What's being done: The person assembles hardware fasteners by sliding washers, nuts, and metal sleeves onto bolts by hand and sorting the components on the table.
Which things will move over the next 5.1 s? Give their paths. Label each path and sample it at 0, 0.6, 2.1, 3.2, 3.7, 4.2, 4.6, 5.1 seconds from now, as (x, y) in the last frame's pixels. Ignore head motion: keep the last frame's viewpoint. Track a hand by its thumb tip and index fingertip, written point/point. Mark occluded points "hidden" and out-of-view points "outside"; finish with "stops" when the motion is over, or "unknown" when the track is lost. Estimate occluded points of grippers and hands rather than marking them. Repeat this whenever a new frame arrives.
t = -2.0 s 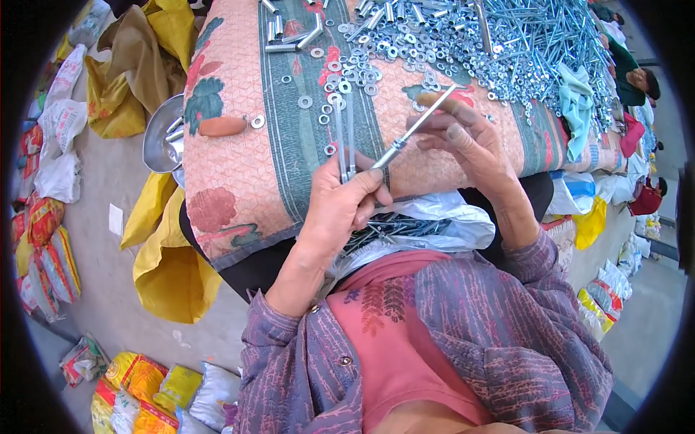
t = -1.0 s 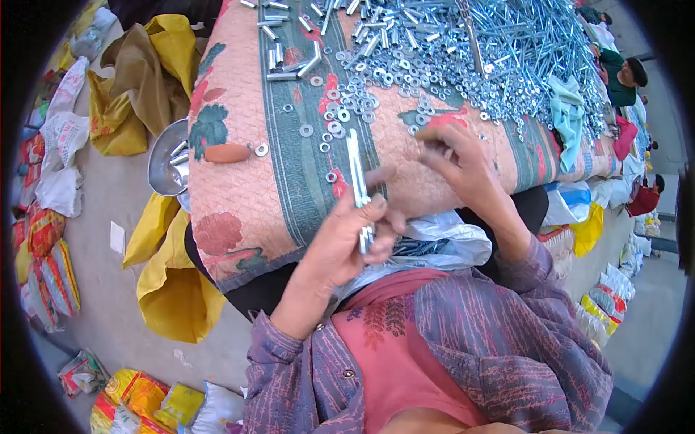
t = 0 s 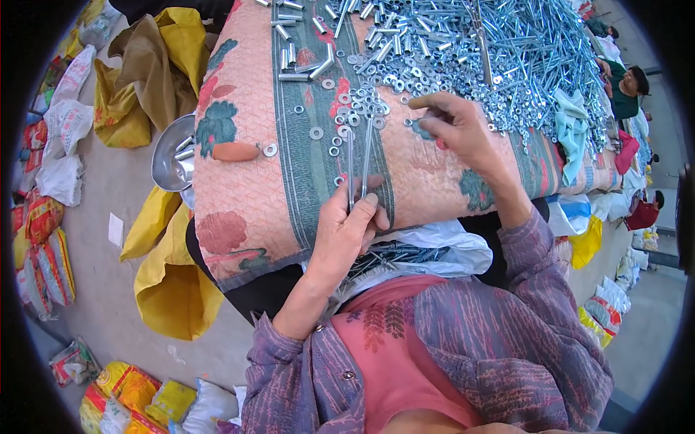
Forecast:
long sleeved bolt: (367, 158) (403, 175) (414, 190) (434, 194) (439, 190) (441, 172) (439, 175) (433, 192)
long sleeved bolt: (351, 171) (365, 181) (363, 193) (392, 182) (386, 179) (379, 180) (378, 181) (369, 209)
flat metal washer: hidden (422, 138) (401, 212) (419, 212) (421, 210) (419, 189) (416, 188) (414, 206)
small hex nut: hidden hidden (455, 102) (463, 166) (426, 202) (423, 186) (429, 182) (421, 200)
left hand: (372, 195)/(381, 186) (388, 205)/(392, 194) (392, 221)/(394, 221) (412, 219)/(410, 215) (419, 215)/(419, 214) (402, 204)/(398, 202) (391, 208)/(386, 207) (392, 229)/(388, 228)
right hand: (425, 125)/(418, 113) (424, 129)/(424, 133) (464, 108)/(454, 93) (469, 168)/(465, 154) (434, 196)/(425, 184) (428, 181)/(425, 172) (446, 152)/(426, 152) (454, 172)/(426, 167)

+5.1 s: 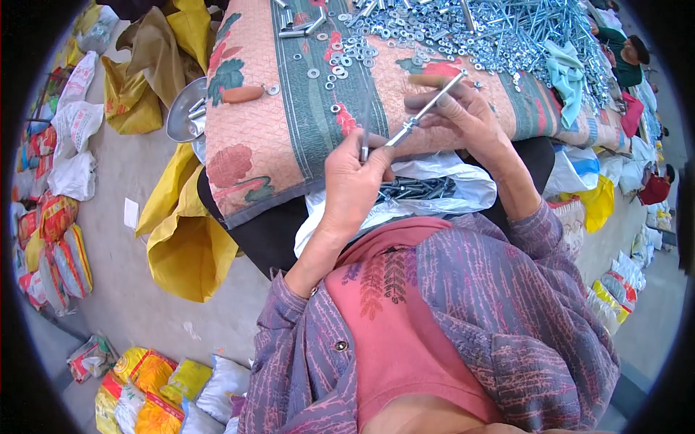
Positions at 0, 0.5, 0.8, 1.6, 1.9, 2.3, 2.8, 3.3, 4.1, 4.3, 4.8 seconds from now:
long sleeved bolt: (424, 112) (434, 121) (437, 127) hidden hidden hidden hidden hidden hidden hidden hidden
long sleeved bolt: (366, 132) (369, 144) (395, 141) (538, 238) (530, 234) (520, 220) (373, 117) (350, 109) (366, 104) (369, 103) (378, 102)
small hex nut: (414, 122) (423, 132) (426, 140) hidden hidden hidden hidden hidden hidden hidden hidden
left hand: (389, 150)/(386, 151) (396, 156)/(393, 160) (406, 166)/(402, 168) (512, 264)/(521, 260) (507, 263)/(515, 257) (497, 249)/(503, 253) (397, 137)/(405, 138) (370, 126)/(377, 122) (364, 125)/(380, 128) (366, 125)/(382, 128) (373, 125)/(384, 128)
right hand: (439, 89)/(416, 93) (455, 93)/(424, 94) (427, 136)/(425, 138) (387, 58)/(380, 51) (405, 66)/(402, 60) (413, 61)/(411, 60) (405, 57)/(404, 57) (405, 68)/(405, 62) (401, 77)/(405, 69) (404, 75)/(406, 67) (393, 51)/(393, 45)

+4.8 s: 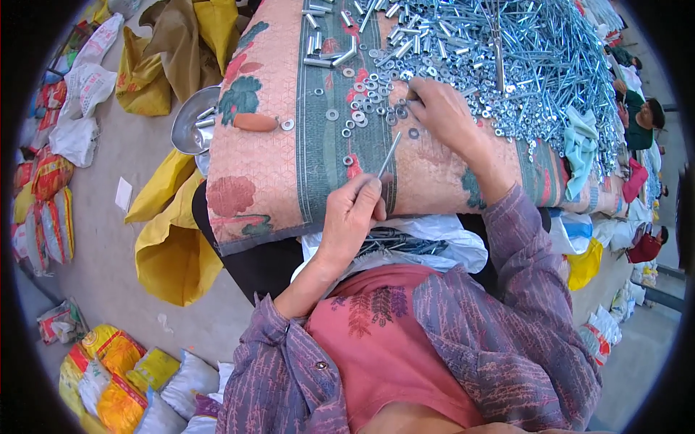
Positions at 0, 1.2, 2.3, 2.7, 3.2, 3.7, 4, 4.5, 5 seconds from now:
long sleeved bolt: (388, 159) (385, 161) (426, 196) (441, 184) (455, 188) (450, 177) (446, 172) (440, 173) (450, 184)
flat metal washer: (410, 100) (374, 181) (406, 211) (415, 209) (428, 212) (426, 204) (420, 195) (418, 196) hidden
small hex nut: hidden hidden (411, 208) (419, 205) (432, 208) (430, 199) (425, 191) (421, 191) hidden
left hand: (379, 184)/(389, 186) (373, 186)/(379, 189) (406, 214)/(405, 223) (406, 201)/(419, 216) (426, 212)/(430, 230) (420, 203)/(423, 221) (420, 199)/(422, 202) (417, 199)/(419, 207) (424, 219)/(419, 201)
right hand: (413, 101)/(414, 94) (397, 122)/(391, 105) (426, 200)/(423, 187) (427, 204)/(419, 192) (453, 184)/(442, 158) (456, 175)/(436, 159) (429, 187)/(422, 186) (425, 185)/(424, 187) (433, 194)/(429, 200)

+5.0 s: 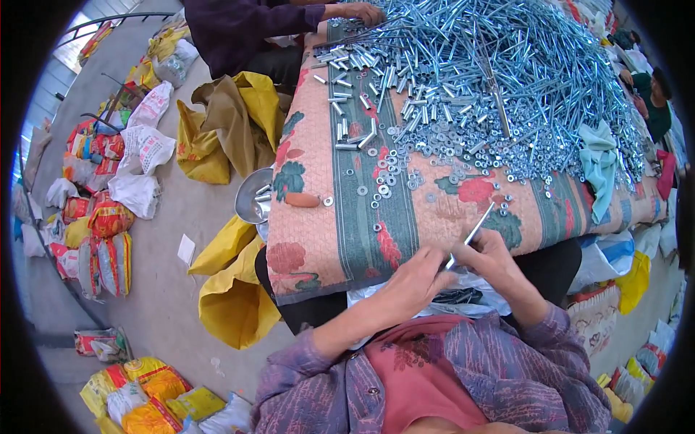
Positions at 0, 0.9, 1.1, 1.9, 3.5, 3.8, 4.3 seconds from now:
handful of metal sleeves: (353, 60) (352, 59) (351, 62) (367, 116) (379, 145) (380, 145) (364, 149)
left hand: (447, 271)/(443, 256) (346, 46)/(342, 45) (343, 51)/(346, 44) (365, 111)/(369, 104) (366, 134)/(364, 123) (367, 129)/(364, 119) (392, 184)/(387, 168)
right hand: (454, 248)/(454, 254) (364, 67)/(369, 52) (361, 66)/(366, 49) (373, 112)/(370, 95) (506, 104)/(485, 77) (485, 102)/(460, 74) (485, 96)/(474, 85)

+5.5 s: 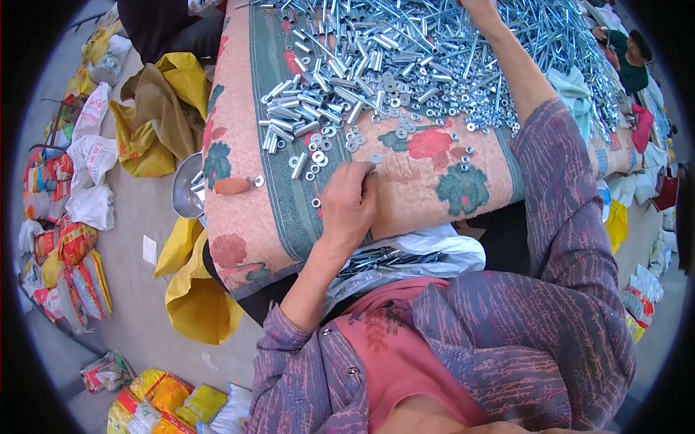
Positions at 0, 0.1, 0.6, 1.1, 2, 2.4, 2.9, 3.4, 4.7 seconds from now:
bunch of long bolts: hidden hidden (484, 5) (421, 86) (410, 148) (411, 138) (424, 115) (409, 149) (401, 139)
bunch of bolts with sleeves: hidden hidden hidden hidden (396, 168) (376, 161) (365, 150) (306, 125) (328, 92)
left hand: (379, 175)/(381, 164) (373, 176)/(375, 167) (383, 173)/(381, 164) (368, 109)/(361, 108) (379, 162)/(382, 162) (381, 160)/(380, 164) (379, 154)/(391, 160) (314, 145)/(302, 150) (332, 119)/(323, 120)
right hand: outside outside outside (420, 100)/(416, 101) (418, 167)/(414, 162) (402, 143)/(400, 148) (417, 102)/(399, 92) (403, 165)/(388, 142) (398, 144)/(383, 136)

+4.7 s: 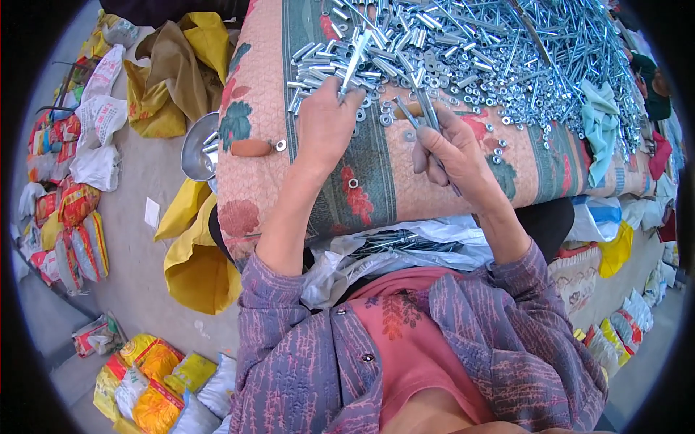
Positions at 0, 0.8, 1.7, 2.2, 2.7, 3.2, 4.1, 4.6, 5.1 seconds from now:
bunch of long bolts: (427, 122) (487, 107) (442, 134) (442, 115) (427, 127) (409, 135) (410, 142) (444, 149) (425, 148)
bunch of bolts with sleeves: (352, 67) (363, 109) (338, 113) (318, 122) (321, 72) (327, 97) (296, 109) (370, 124) (357, 116)
metal sleeve: hidden (404, 134) (393, 117) hidden hidden hidden hidden hidden hidden
metal sleeve: hidden hidden hidden hidden hidden (357, 106) (337, 119) hidden hidden
left hand: (354, 95)/(344, 96) (394, 128)/(396, 130) (364, 105)/(376, 115) (340, 110)/(351, 113) (327, 91)/(321, 90) (348, 103)/(353, 115) (326, 107)/(337, 113) (388, 156)/(385, 159) (385, 160)/(382, 156)
right hand: (424, 125)/(407, 116) (498, 95)/(478, 88) (420, 130)/(420, 111) (425, 125)/(419, 109) (427, 118)/(411, 118) (405, 151)/(390, 129) (406, 156)/(389, 129) (446, 160)/(420, 143) (426, 164)/(414, 163)

